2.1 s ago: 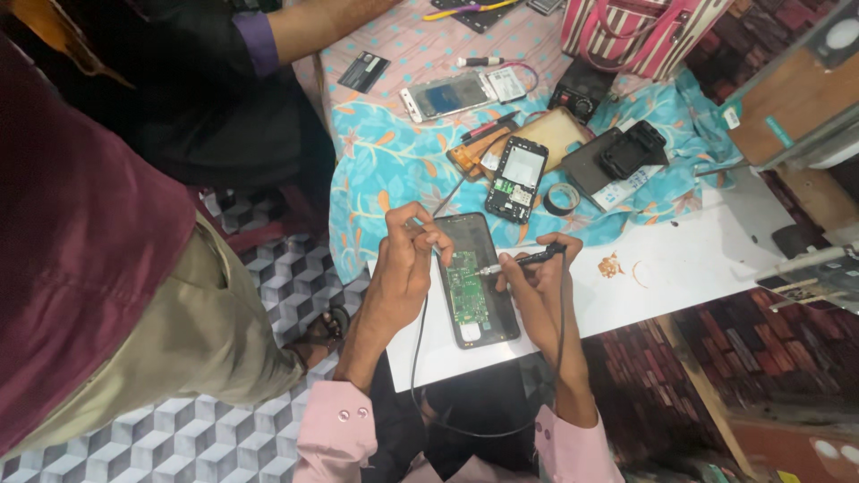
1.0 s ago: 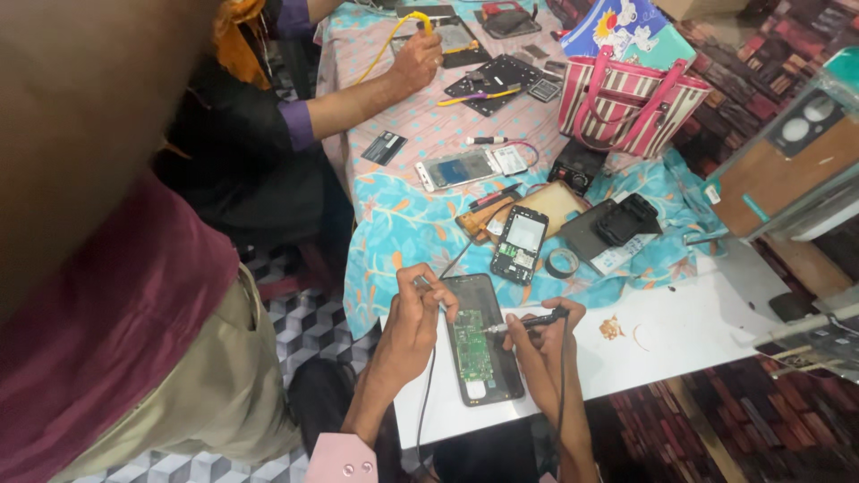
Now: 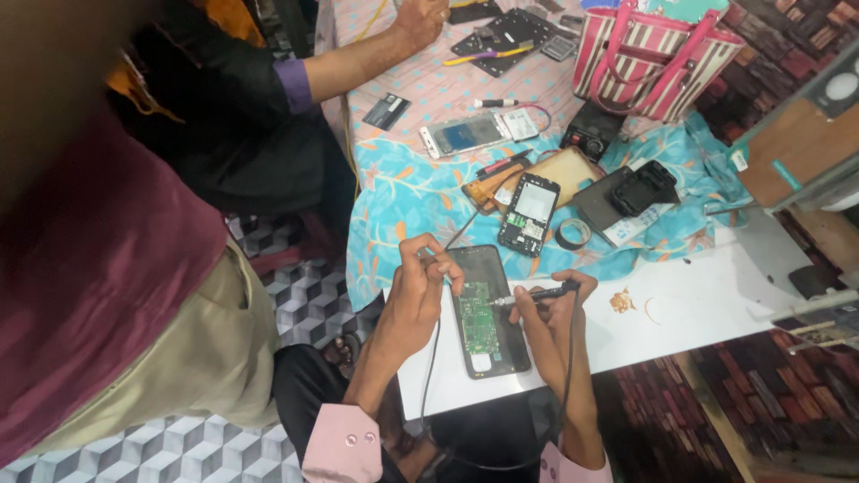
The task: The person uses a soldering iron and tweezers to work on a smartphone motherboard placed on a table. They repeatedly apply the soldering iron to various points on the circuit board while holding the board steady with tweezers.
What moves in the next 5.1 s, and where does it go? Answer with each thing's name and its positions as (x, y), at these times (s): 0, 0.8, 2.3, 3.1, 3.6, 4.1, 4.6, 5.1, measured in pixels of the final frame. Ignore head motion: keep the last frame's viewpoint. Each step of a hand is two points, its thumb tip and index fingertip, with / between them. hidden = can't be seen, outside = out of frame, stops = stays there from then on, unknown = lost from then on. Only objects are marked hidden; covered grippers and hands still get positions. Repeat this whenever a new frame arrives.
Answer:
right hand: (520, 289)/(552, 277) (518, 291)/(550, 277) (519, 293)/(549, 284) (515, 298)/(524, 305) (515, 298)/(523, 298) (515, 300)/(518, 306) (514, 301)/(532, 300) (511, 297)/(538, 293)

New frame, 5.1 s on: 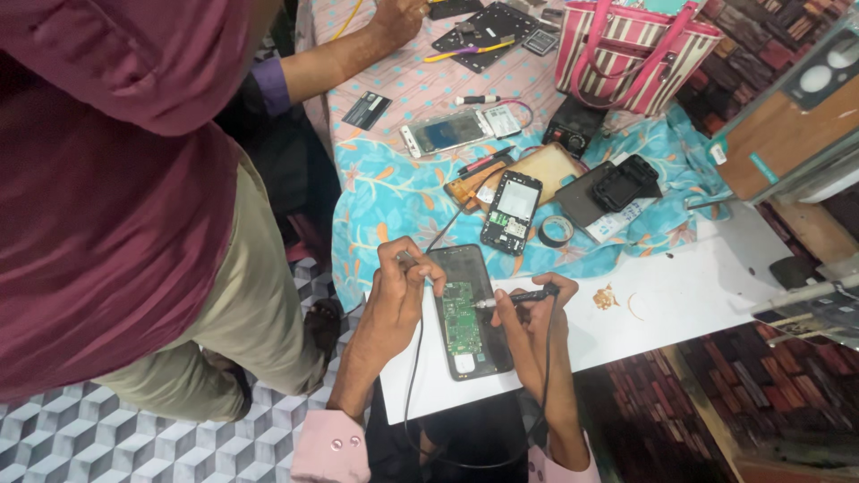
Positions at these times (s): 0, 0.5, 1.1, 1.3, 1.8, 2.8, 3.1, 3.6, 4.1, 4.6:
right hand: (497, 293)/(524, 289) (501, 294)/(531, 284) (499, 297)/(508, 302) (499, 296)/(524, 289) (503, 289)/(530, 279) stops

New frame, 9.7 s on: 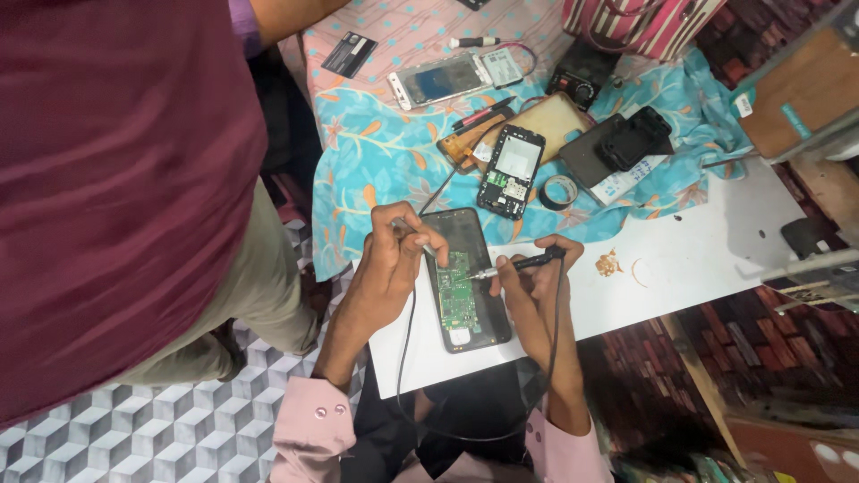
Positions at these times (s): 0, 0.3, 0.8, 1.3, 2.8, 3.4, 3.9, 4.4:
metal tweezers: (417, 241) (417, 240) (415, 240) (416, 241) (412, 242) (400, 237) stops
left hand: (422, 232)/(415, 223) (421, 234)/(414, 225) (419, 232)/(412, 226) (420, 234)/(413, 228) (413, 232)/(406, 222) (402, 232)/(396, 224) stops

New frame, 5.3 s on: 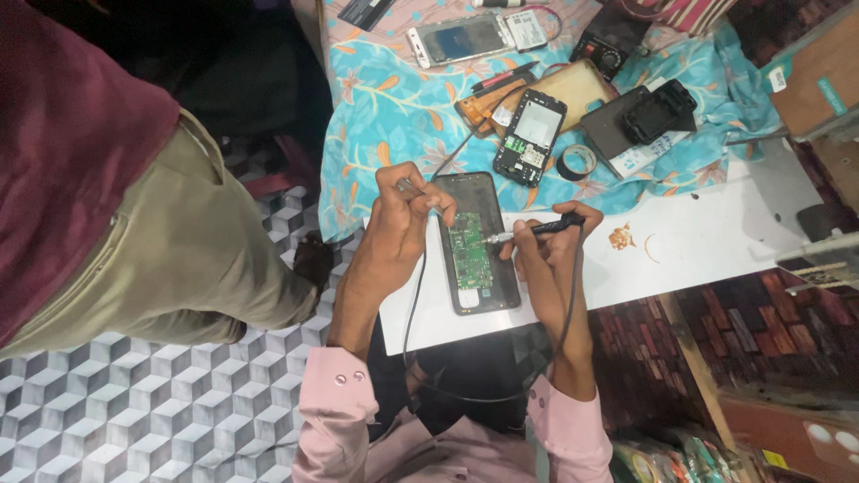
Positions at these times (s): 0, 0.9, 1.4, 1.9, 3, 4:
left hand: (428, 195)/(419, 186) (431, 187)/(419, 181) (435, 190)/(424, 182) (440, 187)/(432, 180) (440, 193)/(437, 182) (439, 187)/(438, 176)

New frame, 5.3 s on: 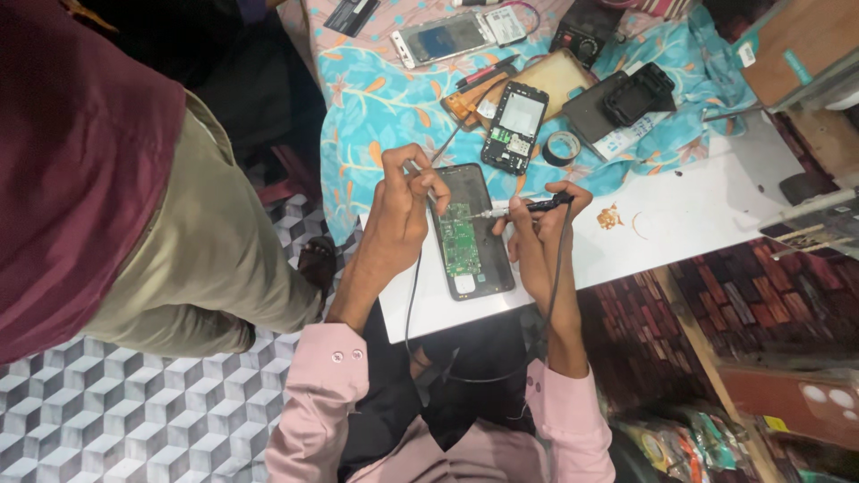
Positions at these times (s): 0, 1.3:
right hand: (517, 197)/(545, 191) (507, 208)/(507, 222)

